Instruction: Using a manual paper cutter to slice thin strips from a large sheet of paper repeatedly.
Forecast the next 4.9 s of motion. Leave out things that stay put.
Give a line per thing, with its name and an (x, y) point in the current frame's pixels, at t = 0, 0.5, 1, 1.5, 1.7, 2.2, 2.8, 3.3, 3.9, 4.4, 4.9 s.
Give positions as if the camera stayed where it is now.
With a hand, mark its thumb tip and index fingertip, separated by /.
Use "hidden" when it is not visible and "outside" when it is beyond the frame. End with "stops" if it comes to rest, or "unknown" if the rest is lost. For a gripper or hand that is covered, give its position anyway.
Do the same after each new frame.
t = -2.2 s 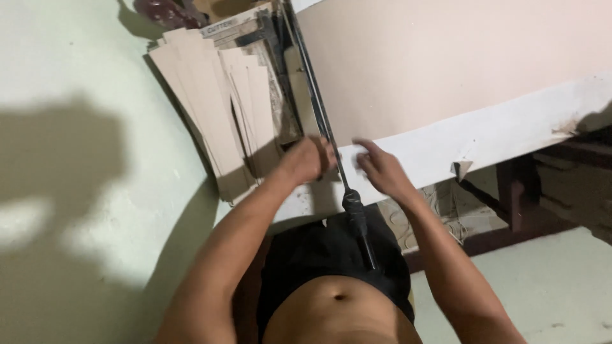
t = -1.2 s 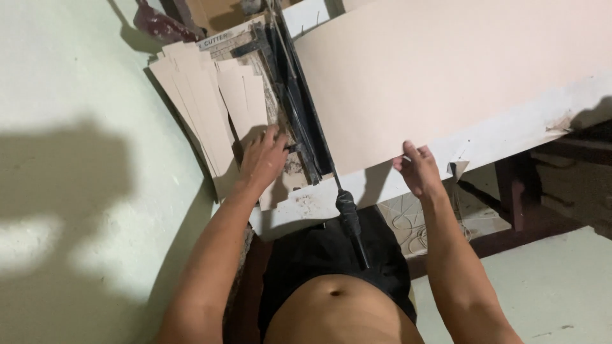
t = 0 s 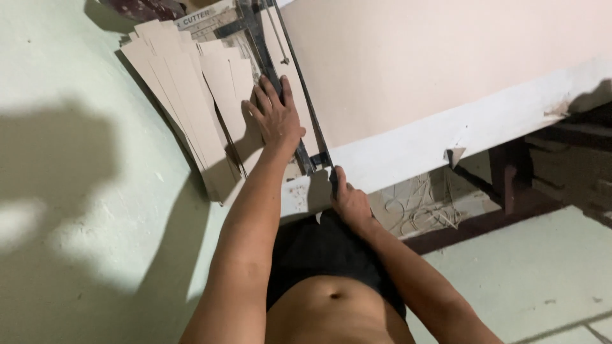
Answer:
large beige paper sheet: (449, 53) (449, 53) (449, 53) (450, 65) (443, 62) (442, 56) (457, 43) (457, 43) (449, 61) (440, 55) (440, 48)
paper cutter blade arm with black handle: (318, 129) (318, 127) (324, 144) (324, 144) (324, 144) (324, 144) (318, 126) (324, 144) (324, 144) (324, 144) (319, 130)
thin beige paper strip: (296, 91) (300, 87) (295, 97) (245, 111) (239, 102) (239, 102) (239, 102) (239, 102) hidden hidden hidden
thin beige paper strip: hidden hidden hidden hidden hidden hidden (295, 88) (294, 92) (241, 103) (237, 107) (237, 107)
left hand: (302, 130)/(282, 79) (301, 131)/(280, 81) (321, 150)/(319, 148) (276, 158)/(275, 154) (287, 136)/(287, 117) (303, 134)/(285, 81) (303, 133)/(285, 80) (312, 141)/(310, 141) (279, 147)/(283, 133) (302, 135)/(283, 85) (305, 136)/(285, 82)
right hand: (335, 197)/(340, 167) (336, 195)/(337, 168) (364, 187)/(358, 168) (405, 137)/(405, 144) (379, 134)/(376, 136) (364, 150)/(363, 153) (335, 197)/(340, 166) (358, 196)/(358, 169) (386, 137)/(388, 139) (366, 136)/(365, 147) (335, 196)/(341, 165)

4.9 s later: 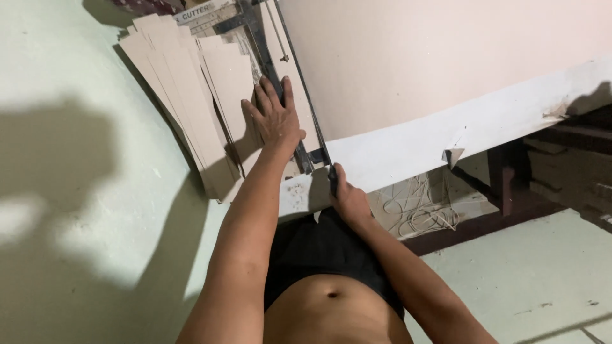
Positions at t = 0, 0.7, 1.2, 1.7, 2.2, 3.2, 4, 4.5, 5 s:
large beige paper sheet: (440, 50) (454, 38) (439, 45) (440, 45) (449, 50) (440, 56) (445, 54) (445, 54) (453, 47)
paper cutter blade arm with black handle: (318, 129) (323, 141) (323, 141) (318, 140) (323, 142) (324, 142) (318, 128) (326, 141) (326, 141)
thin beige paper strip: (297, 91) (242, 100) (232, 100) (232, 100) (232, 100) hidden hidden hidden hidden
thin beige paper strip: hidden hidden hidden hidden (293, 81) (227, 96) (227, 96) (227, 96) (219, 90)
thin beige paper strip: hidden hidden hidden hidden hidden hidden (299, 92) (286, 99) (237, 92)
left hand: (303, 134)/(285, 80) (272, 168)/(275, 169) (307, 131)/(287, 87) (302, 132)/(285, 83) (303, 137)/(310, 106) (298, 121)/(285, 87) (304, 127)/(284, 71) (303, 156)/(306, 152) (270, 143)/(262, 112)
right hand: (332, 195)/(338, 164) (401, 108)/(408, 120) (375, 130)/(371, 132) (320, 221)/(340, 175) (336, 218)/(352, 175) (381, 128)/(387, 121) (334, 194)/(338, 165) (368, 188)/(367, 164) (408, 113)/(417, 121)

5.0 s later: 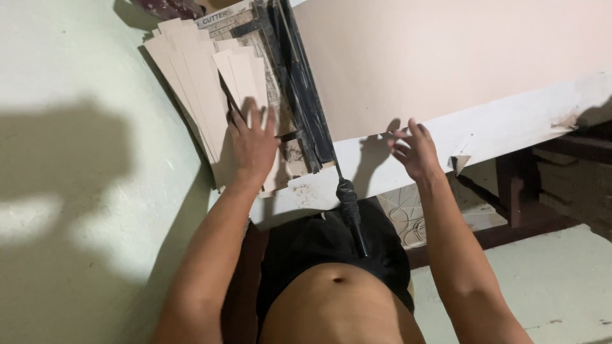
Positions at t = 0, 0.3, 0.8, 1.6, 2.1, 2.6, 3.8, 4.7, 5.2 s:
large beige paper sheet: (454, 55) (460, 67) (444, 64) (449, 53) (453, 55) (431, 59) (441, 55) (446, 79) (420, 57)
thin beige paper strip: (249, 94) (260, 87) (257, 84) (257, 84) hidden hidden hidden hidden hidden
thin beige paper strip: hidden hidden hidden (308, 91) (260, 101) (254, 93) (254, 93) hidden hidden
thin beige paper strip: hidden hidden hidden hidden hidden hidden (301, 94) (255, 89) (255, 89)
left hand: (278, 143)/(271, 113) (280, 133)/(272, 106) (316, 130)/(296, 82) (311, 130)/(307, 91) (290, 161)/(292, 168) (310, 127)/(295, 86) (325, 148)/(323, 154) (298, 124)/(298, 107) (301, 119)/(294, 92)
right hand: (411, 118)/(421, 127) (417, 134)/(423, 138) (392, 127)/(391, 129) (335, 211)/(355, 171) (413, 113)/(413, 121) (386, 131)/(383, 136) (378, 150)/(382, 146) (403, 155)/(405, 153) (377, 132)/(379, 131)

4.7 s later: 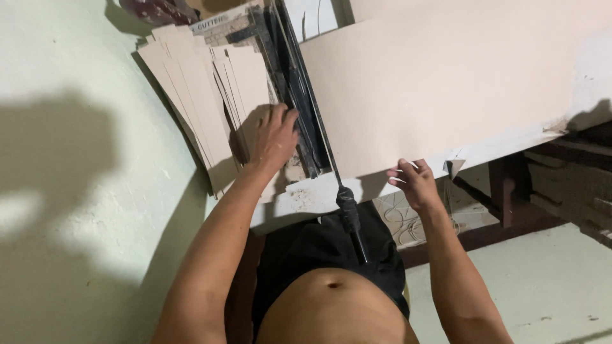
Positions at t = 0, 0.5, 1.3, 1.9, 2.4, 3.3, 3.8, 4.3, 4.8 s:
large beige paper sheet: (442, 88) (416, 66) (426, 67) (426, 67) (416, 76) (408, 69) (422, 69) (422, 69) (448, 78)
paper cutter blade arm with black handle: (329, 149) (329, 149) (323, 138) (328, 148) (328, 148) (328, 149) (325, 133) (329, 150) (329, 150)
thin beige paper strip: hidden hidden (304, 100) (296, 102) (252, 98) (252, 98) (252, 98) (252, 98) hidden
thin beige paper strip: hidden hidden hidden hidden hidden hidden (307, 97) (303, 103) (256, 106)
left hand: (295, 132)/(296, 115) (298, 127)/(292, 101) (308, 137)/(291, 86) (318, 154)/(314, 164) (290, 148)/(295, 130) (310, 139)/(293, 90) (311, 140)/(295, 87) (299, 125)/(308, 120) (282, 176)/(287, 164)
right hand: (400, 161)/(401, 159) (374, 140)/(376, 138) (334, 198)/(343, 172) (382, 160)/(381, 156) (388, 149)/(390, 149) (331, 218)/(348, 179) (339, 197)/(343, 169) (360, 207)/(360, 181) (435, 137)/(445, 143)

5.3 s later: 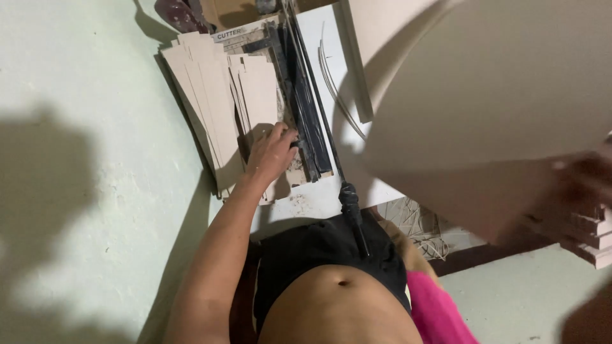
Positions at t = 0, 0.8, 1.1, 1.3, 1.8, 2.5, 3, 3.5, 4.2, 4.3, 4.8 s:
large beige paper sheet: (497, 110) (425, 95) (423, 92) (415, 106) (399, 89) (402, 85) (411, 81) (411, 81) (395, 83) (395, 84) (404, 82)
thin beige paper strip: hidden hidden hidden hidden hidden hidden (313, 109) (295, 111) (266, 102) stops
left hand: (296, 150)/(295, 136) (299, 166)/(297, 152) (298, 167)/(296, 156) (299, 161)/(298, 150) (315, 145)/(306, 114) (315, 148)/(301, 98) (315, 148)/(304, 100) (317, 179)/(314, 180) (321, 146)/(308, 105) (317, 148)/(305, 103) (316, 148)/(305, 102)
right hand: (523, 207)/(495, 226) (411, 149)/(413, 160) (400, 149)/(404, 156) (392, 159)/(394, 162) (379, 140)/(378, 144) (335, 215)/(349, 179) (342, 209)/(347, 175) (388, 143)/(393, 148) (373, 142)/(368, 150) (371, 146)/(366, 159) (341, 196)/(347, 173)

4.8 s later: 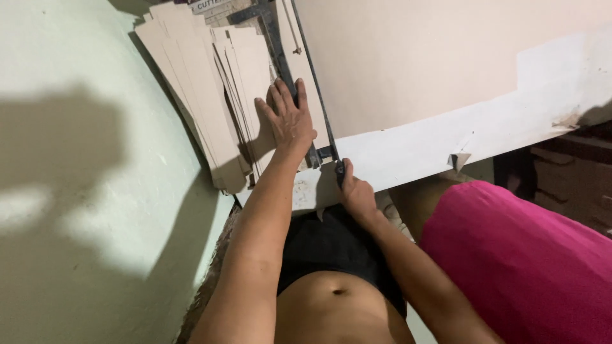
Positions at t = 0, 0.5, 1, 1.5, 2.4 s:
large beige paper sheet: (411, 55) (411, 55) (405, 70) (395, 64) (396, 59)
paper cutter blade arm with black handle: (327, 122) (332, 136) stops
thin beige paper strip: (309, 86) (303, 89) (254, 87) stops
left hand: (312, 133)/(298, 82) (324, 150)/(322, 153) (296, 156)/(290, 150) (310, 136)/(303, 107) (312, 135)/(296, 87)
right hand: (341, 186)/(347, 161) (370, 149)/(376, 148) (387, 134)/(386, 145) (372, 131)/(367, 140) (371, 124)/(365, 138)

